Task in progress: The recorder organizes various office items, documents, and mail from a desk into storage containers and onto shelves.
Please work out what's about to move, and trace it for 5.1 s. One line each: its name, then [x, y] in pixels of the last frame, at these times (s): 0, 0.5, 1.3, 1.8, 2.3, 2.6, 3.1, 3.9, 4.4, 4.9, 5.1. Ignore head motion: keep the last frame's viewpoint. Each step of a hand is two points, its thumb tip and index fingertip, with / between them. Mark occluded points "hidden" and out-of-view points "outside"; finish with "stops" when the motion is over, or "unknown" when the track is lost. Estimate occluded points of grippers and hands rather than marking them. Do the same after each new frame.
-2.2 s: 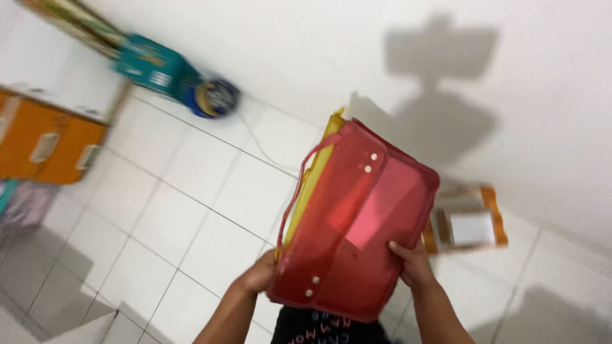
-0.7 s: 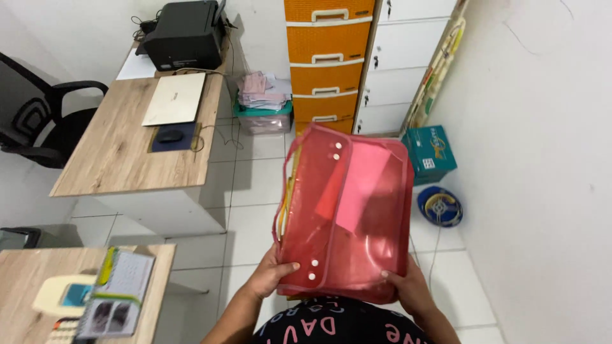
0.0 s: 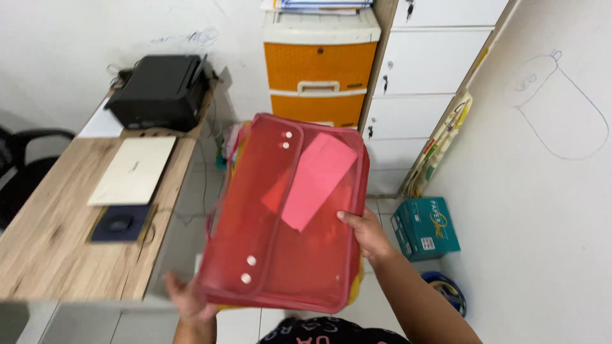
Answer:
red and yellow plastic document folders: [287, 212] [288, 94] outside outside hidden hidden hidden hidden hidden hidden hidden
left hand: [166, 276]/[224, 248] [262, 151]/[256, 139] outside outside outside [228, 133]/[218, 114] outside outside outside unknown
right hand: [338, 214]/[336, 201] [331, 128]/[335, 120] outside unknown

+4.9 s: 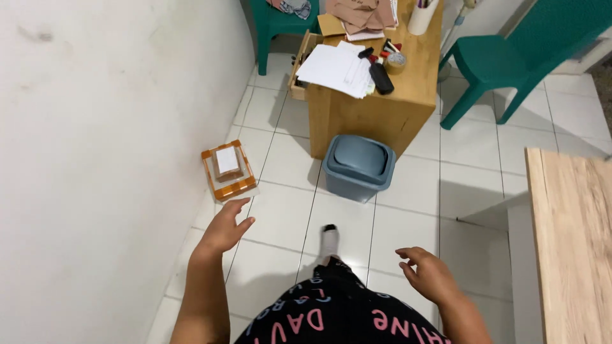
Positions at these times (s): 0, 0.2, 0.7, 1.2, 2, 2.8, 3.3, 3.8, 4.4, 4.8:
stack of brown envelopes and papers: [361, 14] [361, 14] [361, 14] [361, 14] [361, 14] [364, 20] [370, 17] outside stops
small pink and silver stapler: hidden hidden hidden hidden hidden hidden [356, 33] [356, 33] [360, 23] [366, 9]
left hand: [250, 220]/[244, 201] [256, 170]/[252, 154] [220, 137]/[212, 131] [231, 45]/[231, 37] [290, 18]/[297, 18] [337, 25]/[338, 32] [349, 8]/[351, 9] outside [350, 29]/[363, 33] [350, 34]/[358, 35]
right hand: [401, 262]/[397, 251] [390, 196]/[387, 188] [328, 77]/[324, 71] [314, 57]/[315, 55] [323, 52]/[331, 51] [325, 58]/[333, 66] [336, 21]/[343, 28] [327, 36]/[331, 41] [352, 38]/[364, 40] [324, 71]/[326, 82]

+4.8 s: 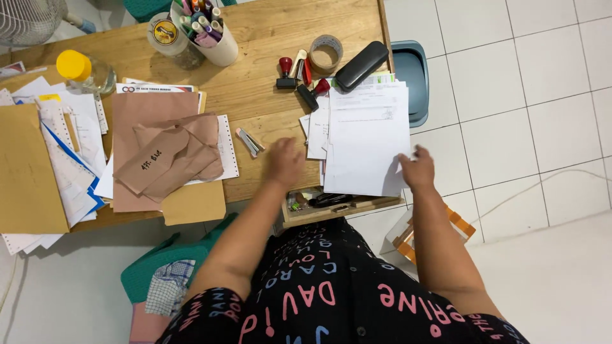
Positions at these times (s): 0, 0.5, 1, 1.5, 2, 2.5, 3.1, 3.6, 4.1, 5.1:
white printed sheets: [366, 140] [352, 149] [341, 157] [311, 165] [288, 167] [265, 185] [257, 197] [257, 206] [275, 183] [287, 188]
white envelopes with printed address box: hidden hidden hidden [363, 156] [363, 156] [349, 154] [341, 148] [341, 142] [346, 144] [272, 147]
left hand: [302, 151]/[293, 138] [320, 157]/[310, 155] [305, 170]/[306, 170] [305, 181]/[305, 174] [273, 192]/[274, 185] [251, 211]/[250, 204] [247, 226]/[245, 217] [248, 235]/[245, 226] [262, 211]/[258, 205] [246, 158]/[252, 158]
right hand: [397, 156]/[413, 145] [377, 173]/[380, 167] [373, 173]/[393, 156] [325, 187]/[331, 153] [332, 190]/[332, 169] [367, 154]/[362, 146] [358, 154]/[348, 120] [349, 141]/[342, 114] [356, 147]/[350, 117] [294, 133]/[284, 127]

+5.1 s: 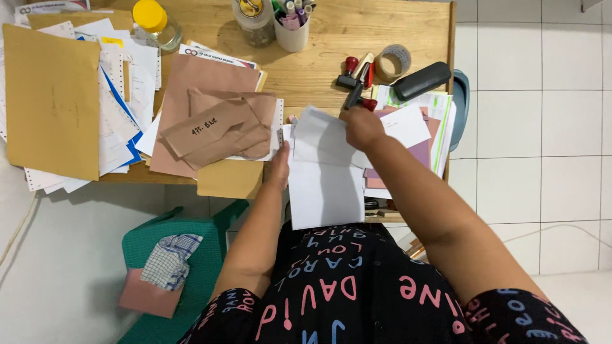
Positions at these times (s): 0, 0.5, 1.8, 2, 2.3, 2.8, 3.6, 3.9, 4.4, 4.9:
white printed sheets: [325, 182] [319, 174] [399, 167] stops
white envelopes with printed address box: [327, 139] [329, 145] [321, 123] [325, 122] [322, 122] [333, 110] [343, 158] [333, 156] [303, 153] [301, 153]
white envelope with handwriting: [402, 127] [402, 127] [393, 132] [411, 130] [422, 129] [335, 143] [346, 158] [337, 155] [301, 167] [300, 164]
purple and pink papers: [411, 155] [411, 155] [411, 155] [411, 155] [411, 155] [411, 155] [411, 155] [411, 155] [407, 148] [381, 142]
left hand: [290, 144]/[293, 145] [294, 147]/[297, 146] [302, 137]/[273, 112] [317, 147]/[284, 118] [316, 148]/[295, 132] [324, 141]/[316, 102] [314, 168]/[327, 151] [311, 168]/[317, 152] [299, 168]/[296, 155] [298, 169]/[293, 156]
right hand: [353, 129]/[344, 122] [353, 128]/[344, 123] [415, 141]/[428, 135] [443, 140]/[450, 135] [446, 147]/[453, 136] [346, 173]/[344, 171] [334, 176]/[332, 169] [338, 176]/[341, 167] [398, 173]/[431, 164] [393, 162]/[402, 152]

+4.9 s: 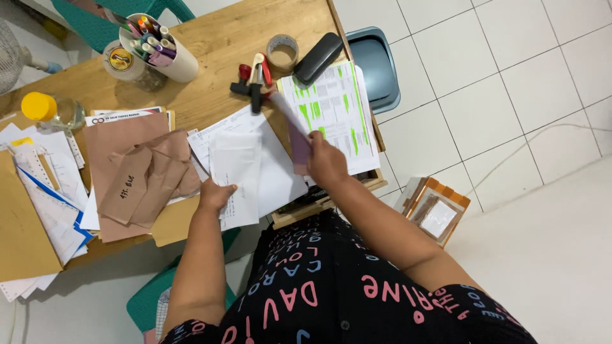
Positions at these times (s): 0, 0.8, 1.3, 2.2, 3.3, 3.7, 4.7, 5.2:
white envelopes with printed address box: [235, 172] [273, 187] [244, 182] [257, 147] [239, 141] stops
white envelope with handwriting: [236, 183] [270, 193] [242, 191] [257, 157] [249, 152] stops
purple and pink papers: [296, 134] [323, 121] stops
wooden desk drawer: [320, 201] [329, 199] [331, 206] stops
pair of red and black rubber stamps: [250, 90] [250, 90] [250, 90] [250, 90] [227, 93] [260, 78] [312, 202] [322, 202]
left hand: [236, 188]/[229, 178] [261, 203]/[256, 189] [235, 200]/[230, 183] [244, 170]/[233, 150] [257, 212]/[239, 195] [261, 204]/[239, 187] [293, 230]/[294, 218] [305, 225]/[311, 199]
right hand: [312, 149]/[315, 136] [339, 194]/[337, 197] [342, 209]/[340, 212] [366, 167]/[377, 153] [244, 97]/[224, 86] [261, 98]/[259, 65] [344, 200]/[339, 192] [335, 129]/[330, 119]

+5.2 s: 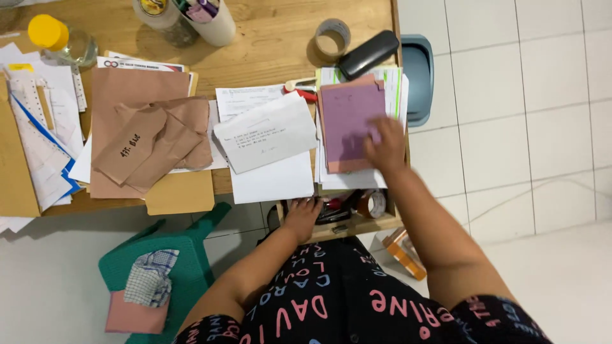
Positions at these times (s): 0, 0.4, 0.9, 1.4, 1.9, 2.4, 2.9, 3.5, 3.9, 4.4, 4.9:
red and cream staplers: [301, 90] [301, 90] [302, 76] [317, 210] [304, 210] [303, 215] [301, 217] [301, 217] [301, 217] [301, 217] hidden
black glasses case: [368, 54] [366, 55] [406, 125] [360, 211] [340, 197] hidden hidden hidden hidden hidden hidden
roll of brown tape: [332, 39] [332, 39] [332, 39] [332, 39] [332, 39] [332, 39] [327, 138] [296, 203] [295, 199] hidden hidden
left hand: [308, 224]/[321, 198] [333, 153]/[334, 144] [289, 76]/[293, 73] [303, 211]/[307, 204] [297, 223]/[303, 212] [299, 222]/[301, 215] [286, 227]/[290, 221] [287, 223]/[290, 203] [292, 215]/[294, 210] [292, 199]/[294, 194] [283, 218]/[286, 200]
right hand: [371, 135]/[370, 123] [378, 59]/[367, 35] [406, 134]/[413, 104] [373, 221]/[368, 195] [346, 205]/[340, 196] [345, 88]/[339, 74] [346, 153]/[340, 151] [306, 221]/[302, 216] [350, 197]/[345, 184] [349, 207]/[342, 194] [314, 168]/[312, 152]

